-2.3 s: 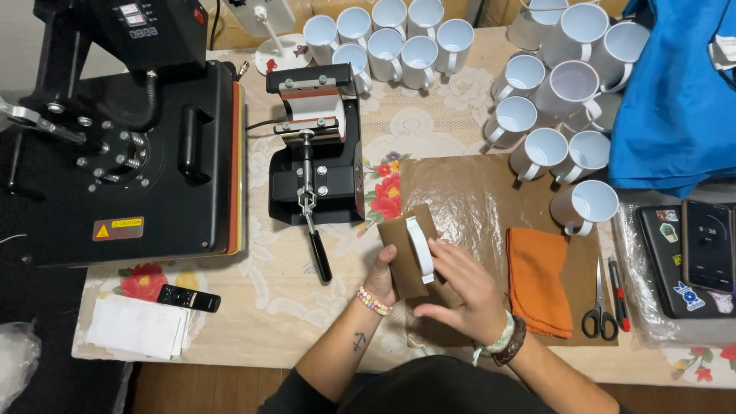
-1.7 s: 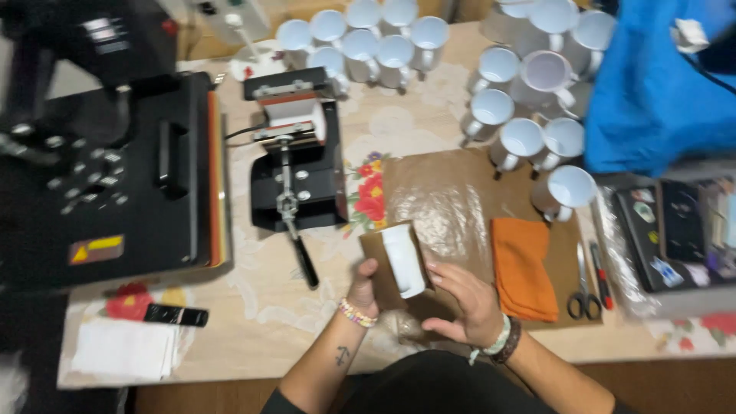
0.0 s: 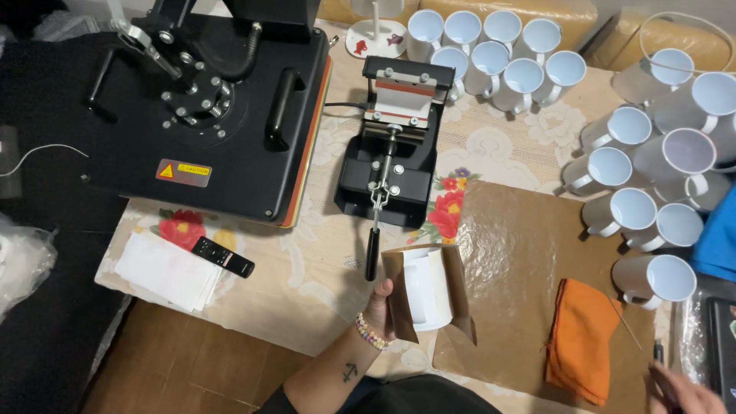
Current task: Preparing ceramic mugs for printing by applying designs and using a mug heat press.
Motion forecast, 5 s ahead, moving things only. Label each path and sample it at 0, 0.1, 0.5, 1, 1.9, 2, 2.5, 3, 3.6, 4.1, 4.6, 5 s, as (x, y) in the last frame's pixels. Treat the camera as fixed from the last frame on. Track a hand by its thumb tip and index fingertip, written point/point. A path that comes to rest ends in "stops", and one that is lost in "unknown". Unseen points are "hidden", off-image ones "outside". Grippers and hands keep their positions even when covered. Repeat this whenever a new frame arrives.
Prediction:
white ceramic mug with transfer paper: (425, 290) (421, 291) (401, 298) (393, 292) (476, 293) (479, 293) (486, 283) (495, 286) (508, 262) (502, 260) (544, 272) (545, 262)
brown protective wrap sheet: (399, 299) (393, 300) (374, 309) (368, 302) (452, 299) (464, 303) (488, 309) (507, 322) (506, 275) (500, 271) (541, 283) (542, 273)
white paper sheet: (400, 105) (400, 105) (400, 105) (425, 109) (499, 168) (499, 168) (499, 168) (499, 168) (499, 168) (499, 168) (484, 166) (503, 195)
black-handled scissors: (650, 362) (601, 288) (468, 124) (464, 117) (650, 322) stops
left hand: (393, 284)/(433, 263) (389, 285)/(429, 260) (368, 293)/(403, 274) (360, 291)/(391, 273) (453, 289)/(472, 271) (460, 292)/(475, 271) (504, 315)/(487, 254) (504, 337)/(494, 242) (513, 262)/(505, 242) (505, 250)/(500, 237) (464, 202)/(459, 214) (473, 220)/(465, 220)
right hand: (644, 377)/(648, 356) (619, 312)/(623, 295) (479, 131)/(472, 125) (470, 131)/(460, 125) (549, 325)/(542, 300) (543, 327)/(534, 302) (511, 314)/(523, 299) (520, 306)/(535, 287) (524, 274)/(533, 267) (521, 268)/(529, 261) (563, 288)/(575, 284) (564, 279)/(574, 275)

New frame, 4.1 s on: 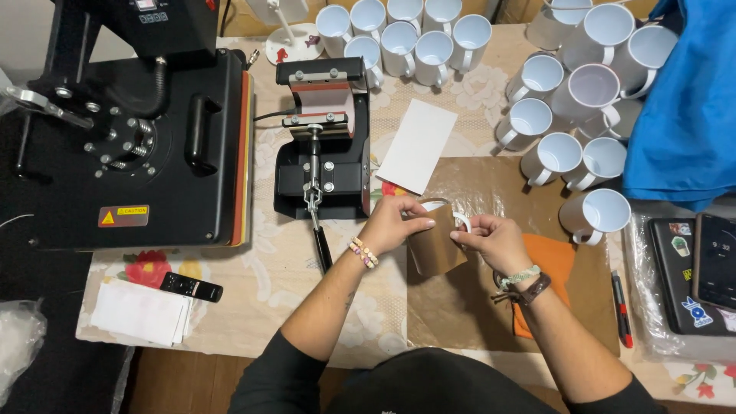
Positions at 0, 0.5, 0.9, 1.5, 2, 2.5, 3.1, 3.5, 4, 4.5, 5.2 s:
white ceramic mug with transfer paper: (436, 235) (482, 236) (480, 227) (434, 239) (425, 242) (424, 273) (416, 307) (417, 285) (404, 250) (408, 245) (433, 260)
brown protective wrap sheet: (436, 245) (481, 248) (479, 238) (441, 240) (444, 246) (450, 300) (456, 306) (459, 292) (405, 253) (422, 261) (454, 265)
white paper sheet: (416, 145) (418, 147) (439, 170) (420, 242) (421, 252) (418, 313) (419, 264) (430, 238) (389, 260) (399, 268) (443, 240)
left hand: (434, 225)/(429, 213) (406, 185)/(407, 198) (416, 201)/(411, 203) (415, 243)/(412, 240) (424, 261)/(404, 215) (426, 316)/(413, 232) (424, 327)/(407, 264) (432, 312)/(404, 236) (393, 263)/(400, 217) (413, 275)/(403, 219) (404, 271)/(416, 226)
right hand: (455, 238)/(463, 230) (500, 248)/(513, 241) (497, 239)/(509, 233) (447, 240)/(456, 237) (444, 251)/(453, 242) (460, 280)/(466, 273) (461, 307)/(468, 306) (462, 296)/(468, 288) (468, 272)/(469, 220) (436, 289)/(447, 257) (468, 278)/(463, 278)

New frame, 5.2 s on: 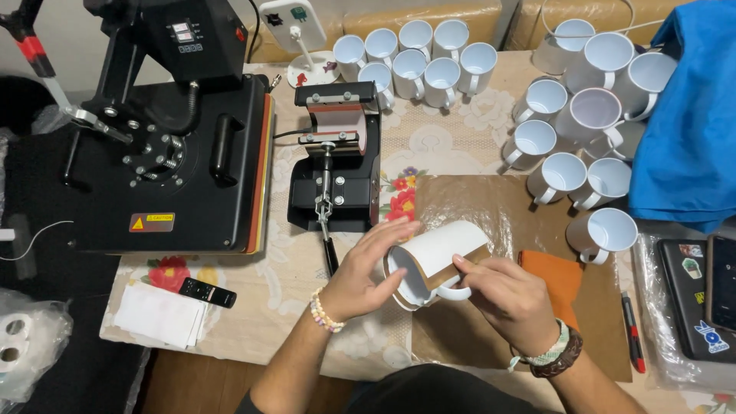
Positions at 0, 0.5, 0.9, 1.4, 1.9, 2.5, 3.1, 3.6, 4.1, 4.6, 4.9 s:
white ceramic mug with transfer paper: (434, 265) (444, 263) (441, 262) (437, 257) (437, 254) (426, 286) (409, 260) (472, 261) (518, 272) (509, 257) (502, 254)
brown protective wrap sheet: (453, 270) (454, 262) (449, 263) (444, 257) (453, 264) (461, 280) (432, 269) (495, 274) (539, 290) (532, 277) (525, 275)
white paper sheet: (443, 245) (452, 239) (448, 238) (440, 238) (442, 237) (443, 258) (414, 284) (468, 283) (509, 294) (501, 279) (494, 276)
white ceramic mug: (530, 141) (530, 141) (530, 141) (530, 141) (530, 141) (530, 141) (530, 141) (530, 141) (530, 141) (535, 137) (528, 127)
left hand: (405, 274)/(417, 231) (430, 263)/(434, 263) (420, 265)/(428, 264) (415, 286)/(408, 235) (373, 258)/(385, 229) (415, 286)/(430, 243) (425, 291)/(410, 243) (453, 254)/(456, 211) (519, 163)/(512, 172) (522, 152)/(517, 155) (515, 141)/(504, 147)
right hand: (467, 283)/(463, 283) (462, 276)/(458, 278) (463, 274)/(459, 280) (459, 268)/(459, 268) (469, 267)/(467, 276) (472, 291)/(479, 294) (441, 279)/(449, 270) (488, 285)/(505, 284) (531, 298)/(545, 301) (526, 282)/(538, 283) (519, 281)/(532, 277)

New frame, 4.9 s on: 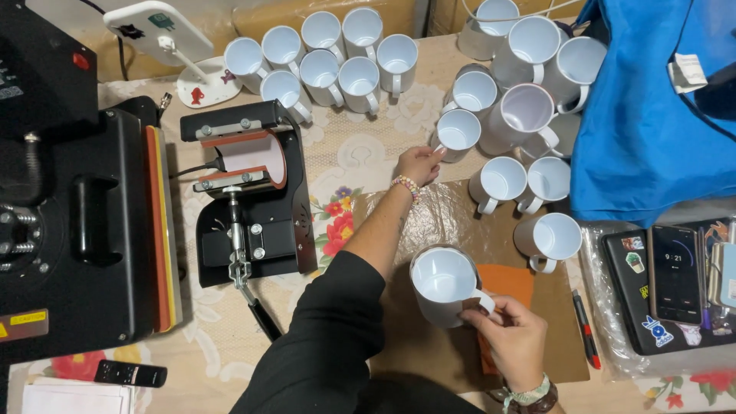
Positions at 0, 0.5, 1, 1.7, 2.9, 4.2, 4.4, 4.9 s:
white ceramic mug with transfer paper: (445, 285) (401, 278) (332, 318) (345, 331) (345, 366) (297, 162) (291, 162) (264, 160)
brown protective wrap sheet: (470, 306) (431, 294) (317, 324) (380, 358) (377, 395) (281, 149) (275, 150) (252, 153)
white paper sheet: (439, 312) (403, 298) (317, 306) (360, 338) (354, 378) (323, 168) (320, 169) (307, 165)
mug press lever with black grip: (265, 320) (265, 320) (265, 320) (265, 320) (265, 320) (286, 311) stops
left hand: (444, 151)/(435, 155) (405, 317)/(374, 240) (314, 302)/(348, 276) (371, 358)/(328, 273) (368, 406)/(333, 309) (294, 331)/(281, 334) stops
right hand: (466, 314)/(478, 307) (429, 297)/(442, 292) (364, 385)/(376, 318) (389, 344)/(406, 298) (398, 352)/(409, 337) (321, 149)/(335, 143) (317, 151)/(328, 143) (287, 150)/(310, 143)

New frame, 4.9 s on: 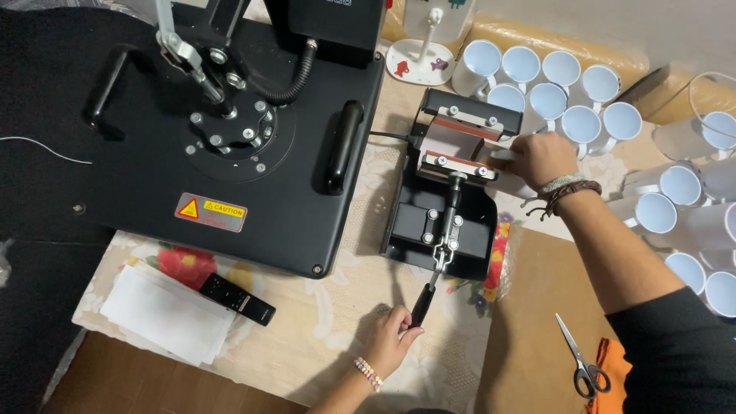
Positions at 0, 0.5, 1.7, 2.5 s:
white ceramic mug with transfer paper: (497, 163) (462, 148) (465, 143) (474, 134)
brown protective wrap sheet: (485, 151) (455, 144) (466, 132) (495, 134)
white paper sheet: (507, 182) (438, 139) (461, 156) hidden
mug press lever with black grip: (422, 306) (421, 310) (457, 326) (464, 164)
left hand: (421, 330)/(408, 327) (417, 337)/(413, 328) (459, 381)/(463, 318) (498, 141)/(472, 157)
right hand: (496, 160)/(523, 164) (481, 141)/(487, 144) (494, 141)/(500, 129) (508, 309)/(515, 268)

